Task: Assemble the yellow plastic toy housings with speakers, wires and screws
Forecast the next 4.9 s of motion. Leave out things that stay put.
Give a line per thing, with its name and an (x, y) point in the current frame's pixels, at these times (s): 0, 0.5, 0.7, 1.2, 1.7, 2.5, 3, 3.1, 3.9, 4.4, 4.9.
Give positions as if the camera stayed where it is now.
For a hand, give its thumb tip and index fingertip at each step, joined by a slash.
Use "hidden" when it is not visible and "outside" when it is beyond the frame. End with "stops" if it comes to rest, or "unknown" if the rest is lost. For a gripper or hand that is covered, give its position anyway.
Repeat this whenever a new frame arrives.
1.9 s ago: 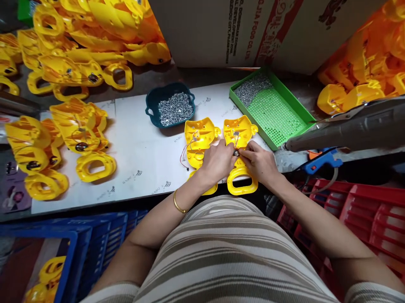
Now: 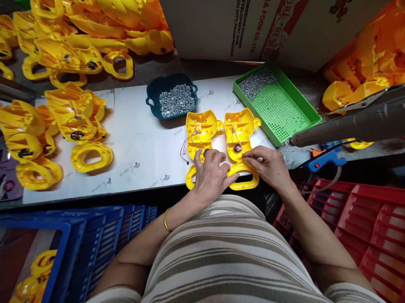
yellow toy housing with handle: (240, 147) (242, 147) (241, 145) (239, 144) (226, 145) stops
yellow toy housing with handle: (200, 143) (200, 143) (200, 143) (200, 143) (200, 143) (200, 143) (200, 143) (200, 143) (200, 143) (201, 154) (200, 152)
small round speaker with wires: (206, 152) (206, 152) (206, 152) (206, 152) (206, 152) (202, 165) (194, 169) (195, 168) (194, 165) (199, 155) (198, 154)
left hand: (237, 173)/(228, 172) (236, 172)/(230, 171) (236, 171)/(230, 171) (237, 169)/(230, 171) (197, 176)/(191, 171) (196, 165)/(199, 161) (193, 159)/(193, 163) (191, 158)/(193, 162) (189, 161)/(190, 161) (194, 163)/(187, 144) unknown
right hand: (246, 158)/(242, 158) (244, 159)/(240, 159) (244, 160)/(239, 158) (241, 170)/(238, 157) (219, 162)/(213, 156) (213, 169)/(201, 169) (197, 171)/(195, 152) (195, 170)/(193, 154) (199, 169)/(194, 163) (200, 157)/(200, 153) (203, 157)/(199, 153)

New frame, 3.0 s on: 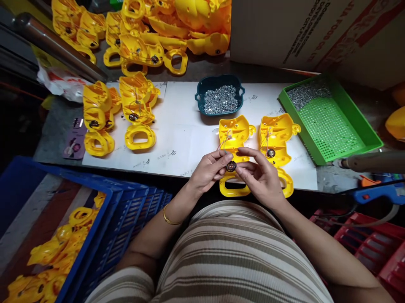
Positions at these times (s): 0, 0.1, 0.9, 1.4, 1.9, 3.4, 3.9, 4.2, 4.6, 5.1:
small round speaker with wires: (231, 167) (232, 167) (231, 164) (232, 154) (231, 154) stops
left hand: (235, 157)/(229, 161) (234, 156)/(229, 160) (231, 158)/(227, 158) (227, 161)/(223, 141) unknown
right hand: (237, 170)/(237, 151) (234, 168)/(233, 153) (236, 168)/(232, 161) (234, 157)/(233, 153) (236, 157)/(231, 153) (236, 156)/(236, 157) (237, 156)/(236, 158) (236, 151)/(235, 150) (234, 147)/(238, 151) (243, 156)/(241, 157)

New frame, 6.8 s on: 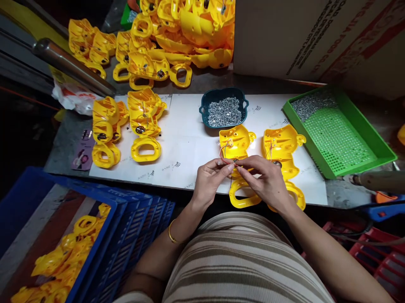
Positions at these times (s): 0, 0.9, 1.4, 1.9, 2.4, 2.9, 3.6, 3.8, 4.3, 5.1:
yellow toy housing with handle: (238, 160) (238, 163) (239, 162) (240, 165) (240, 166) (244, 172) (241, 175) (239, 176) stops
left hand: (235, 167)/(232, 164) (240, 190)/(233, 183) (237, 188)/(234, 183) (227, 166)/(221, 167) (234, 163)/(231, 170) (237, 162)/(230, 163) (241, 153)/(242, 135) (240, 152)/(243, 137) (242, 153)/(243, 145) (244, 160)/(246, 156)
right hand: (238, 169)/(235, 165) (244, 174)/(241, 174) (248, 188)/(240, 174) (247, 164)/(241, 158) (237, 148)/(235, 147) (243, 147)/(239, 147) (250, 150)/(242, 142) (249, 149)/(242, 143) (249, 152)/(239, 135) (257, 160)/(251, 149)

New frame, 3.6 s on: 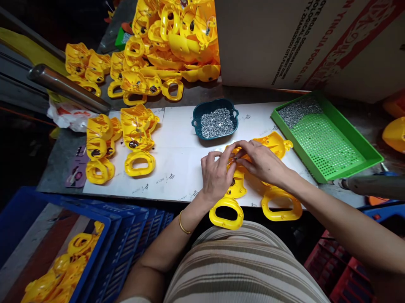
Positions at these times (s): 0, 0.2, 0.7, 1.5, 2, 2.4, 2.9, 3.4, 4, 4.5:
grey electric screwdriver: (378, 186) (378, 186) (378, 186) (378, 186) (378, 186) (378, 186) (378, 186) (378, 186) outside outside
left hand: (233, 162)/(233, 145) (232, 162)/(233, 147) (234, 162)/(235, 154) (237, 169)/(238, 165) (239, 170)/(239, 166) (239, 170)/(239, 166) (240, 170)/(240, 165) (236, 167)/(236, 164) stops
right hand: (241, 159)/(233, 152) (240, 158)/(233, 152) (241, 161)/(230, 145) (249, 169)/(243, 158) (249, 173)/(242, 168) (248, 173)/(241, 166) (247, 170)/(242, 164) outside outside (380, 133)/(391, 123)

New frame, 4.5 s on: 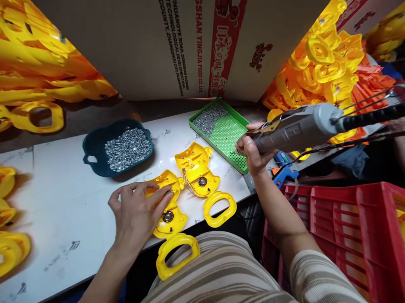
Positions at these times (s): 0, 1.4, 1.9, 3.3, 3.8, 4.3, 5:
yellow toy housing with handle: (171, 218) (169, 221) (167, 222) (147, 228) (151, 217) (154, 219) (154, 219)
grey electric screwdriver: (296, 130) (172, 232) (155, 200) (254, 167) (270, 169) (285, 170) (283, 172)
left hand: (168, 195)/(168, 189) (171, 194)/(173, 192) (171, 193)/(172, 195) (154, 197)/(159, 192) (155, 188)/(158, 187) (186, 173)/(180, 172) (196, 171)/(195, 174)
right hand: (245, 138)/(250, 129) (157, 231)/(159, 207) (143, 207)/(160, 186) (223, 164)/(227, 151) unknown

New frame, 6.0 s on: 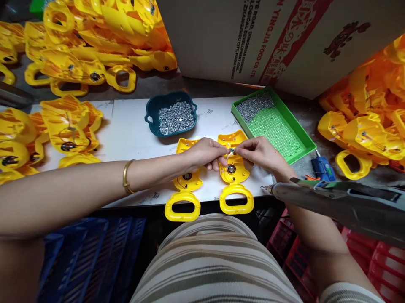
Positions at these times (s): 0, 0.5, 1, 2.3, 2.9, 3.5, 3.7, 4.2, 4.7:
grey electric screwdriver: (342, 205) (342, 205) (342, 205) (342, 205) (342, 205) outside outside (373, 125) hidden
left hand: (230, 153)/(229, 161) (223, 170)/(223, 165) (236, 154)/(229, 151) (233, 152)/(234, 150) (234, 152)/(233, 151) (235, 149)/(233, 153) stops
right hand: (235, 152)/(243, 161) (243, 150)/(245, 157) (241, 152)/(243, 158) (243, 156)/(240, 153) (244, 155)/(239, 152) (363, 194)/(345, 158) (378, 139)/(361, 113) (302, 129)/(283, 114) unknown

